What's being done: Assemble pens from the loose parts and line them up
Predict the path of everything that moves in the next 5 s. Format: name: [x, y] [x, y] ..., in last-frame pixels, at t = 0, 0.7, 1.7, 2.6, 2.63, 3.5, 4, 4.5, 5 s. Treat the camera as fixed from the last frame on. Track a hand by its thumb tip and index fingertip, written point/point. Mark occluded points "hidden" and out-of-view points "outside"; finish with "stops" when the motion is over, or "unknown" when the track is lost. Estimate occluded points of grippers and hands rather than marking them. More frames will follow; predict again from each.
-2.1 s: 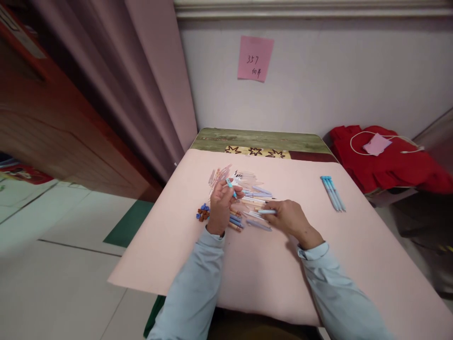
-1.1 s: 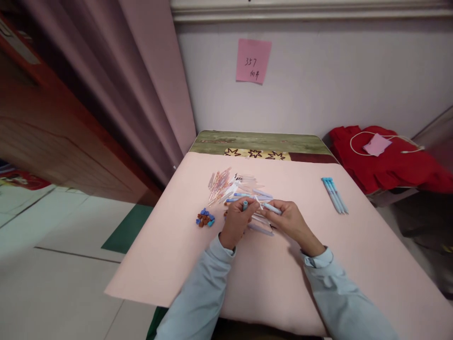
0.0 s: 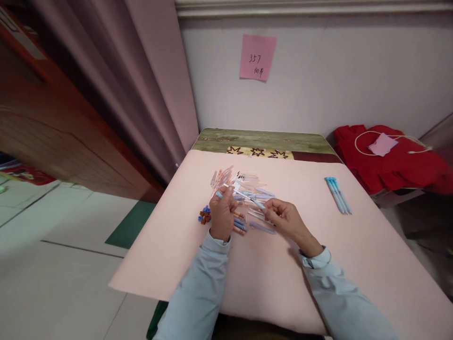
light blue pen barrel: [260, 205] [267, 193] [268, 202] [258, 200] [258, 200] [255, 201] [255, 200] [254, 201] [259, 196]
light blue pen cap: [219, 195] [251, 196] [239, 194] [240, 192] [240, 192] [236, 190] [237, 190] [238, 191] [251, 185]
left hand: [233, 186]/[229, 195] [253, 198]/[252, 198] [248, 194]/[246, 194] [250, 194]/[253, 193] [250, 194]/[253, 193] [247, 193]/[247, 192] [247, 193]/[248, 192] [250, 194]/[249, 192] [219, 217]/[221, 219]
right hand: [262, 211]/[264, 216] [270, 199]/[268, 196] [267, 205]/[268, 201] [266, 203]/[265, 208] [266, 203]/[265, 210] [265, 204]/[263, 211] [265, 204]/[264, 214] [262, 206]/[263, 216] [266, 205]/[264, 205]

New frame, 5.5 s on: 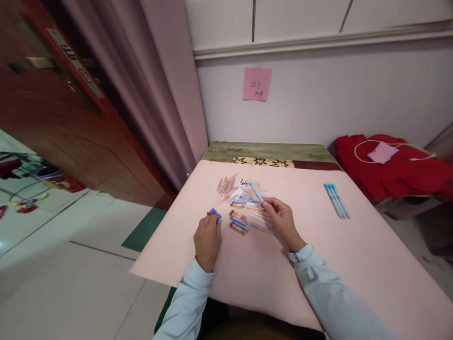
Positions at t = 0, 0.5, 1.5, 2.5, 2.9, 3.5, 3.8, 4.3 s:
light blue pen barrel: [259, 195] [257, 199] [255, 203] [286, 198] [350, 192] [342, 196] [343, 197] [345, 199]
light blue pen cap: [253, 186] [246, 197] [244, 200] [280, 187] [348, 183] [338, 186] stops
light blue pen topper: [228, 203] [233, 197] [236, 199] [277, 183] [347, 178] [337, 180] stops
left hand: [219, 223]/[222, 222] [233, 199]/[231, 196] [238, 201]/[236, 191] [259, 205]/[251, 196] [265, 252]/[266, 256] stops
right hand: [265, 203]/[262, 204] [266, 204]/[261, 201] [265, 206]/[260, 204] [294, 208]/[291, 207] [354, 200]/[353, 202] [347, 198]/[347, 200] [351, 197]/[349, 201] [349, 200]/[349, 204]

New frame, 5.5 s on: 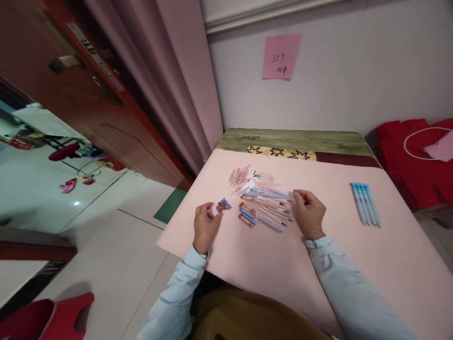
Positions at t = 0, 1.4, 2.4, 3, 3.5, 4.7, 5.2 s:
left hand: [221, 213]/[214, 205] [250, 219]/[248, 206] [263, 232]/[269, 223] [264, 233]/[269, 224] [264, 235]/[270, 225] [263, 233]/[268, 226] [248, 218]/[248, 214]
right hand: [296, 194]/[295, 192] [286, 197]/[284, 194] [288, 199]/[282, 194] [278, 208]/[278, 204] [283, 202]/[282, 203] [276, 214]/[274, 210] [273, 221]/[278, 220]

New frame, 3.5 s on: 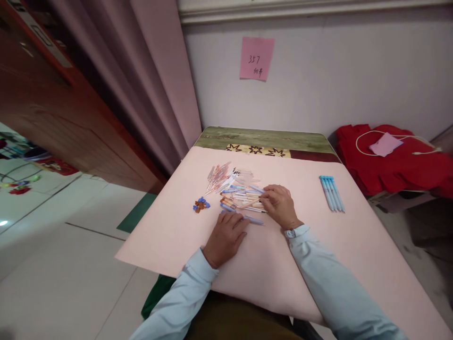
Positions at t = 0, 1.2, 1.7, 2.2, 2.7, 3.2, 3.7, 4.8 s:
left hand: [244, 232]/[250, 222] [243, 230]/[248, 222] [227, 216]/[227, 212] [229, 230]/[236, 208] [239, 252]/[242, 211] [241, 252]/[248, 215] [241, 251]/[247, 216] [201, 209]/[201, 208]
right hand: [262, 198]/[262, 199] [256, 210]/[254, 206] [253, 218]/[258, 216] [250, 214]/[247, 211] [232, 241]/[231, 235] [234, 240]/[235, 235] [234, 239]/[235, 234] [239, 225]/[240, 224]

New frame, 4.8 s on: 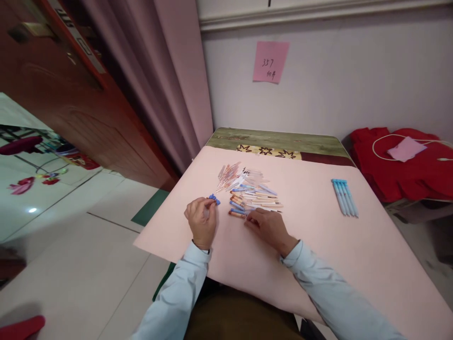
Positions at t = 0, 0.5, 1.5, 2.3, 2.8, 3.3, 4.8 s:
dark blue pen topper: hidden hidden hidden [206, 206] [203, 207] hidden [239, 196]
left hand: [213, 204]/[213, 203] [200, 204]/[198, 201] [197, 205]/[196, 202] [203, 208]/[203, 201] [206, 207]/[206, 204] unknown
right hand: [248, 222]/[249, 221] [268, 226]/[270, 224] [261, 222]/[268, 225] [282, 194]/[282, 195] [272, 196]/[272, 189] [274, 197]/[272, 191] [271, 200]/[270, 197]

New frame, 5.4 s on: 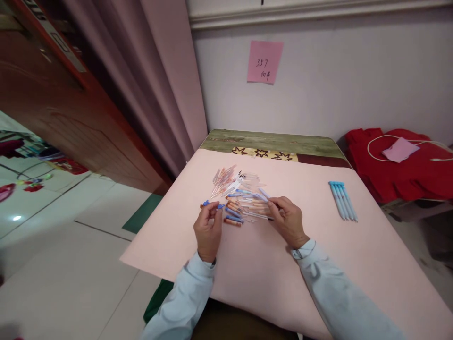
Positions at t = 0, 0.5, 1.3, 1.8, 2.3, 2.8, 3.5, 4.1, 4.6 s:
lavender pen barrel: [266, 197] [267, 198] [268, 203] [271, 202] [274, 201] [277, 198] [278, 199] [269, 204] [259, 227]
dark blue pen topper: [220, 207] [215, 211] [208, 218] stops
left hand: [222, 209]/[219, 204] [215, 215]/[213, 209] [208, 222]/[212, 217] [212, 219]/[215, 218] [241, 224]/[242, 225] [258, 213]/[258, 217] [263, 213]/[263, 219] [232, 220]/[233, 223] [209, 220]/[212, 220]
right hand: [270, 203]/[267, 202] [268, 205]/[268, 198] [268, 205]/[268, 202] [270, 205]/[270, 201] [272, 204]/[270, 200] [276, 200]/[270, 196] [277, 198]/[272, 195] [270, 207]/[270, 203] [268, 231]/[264, 225]

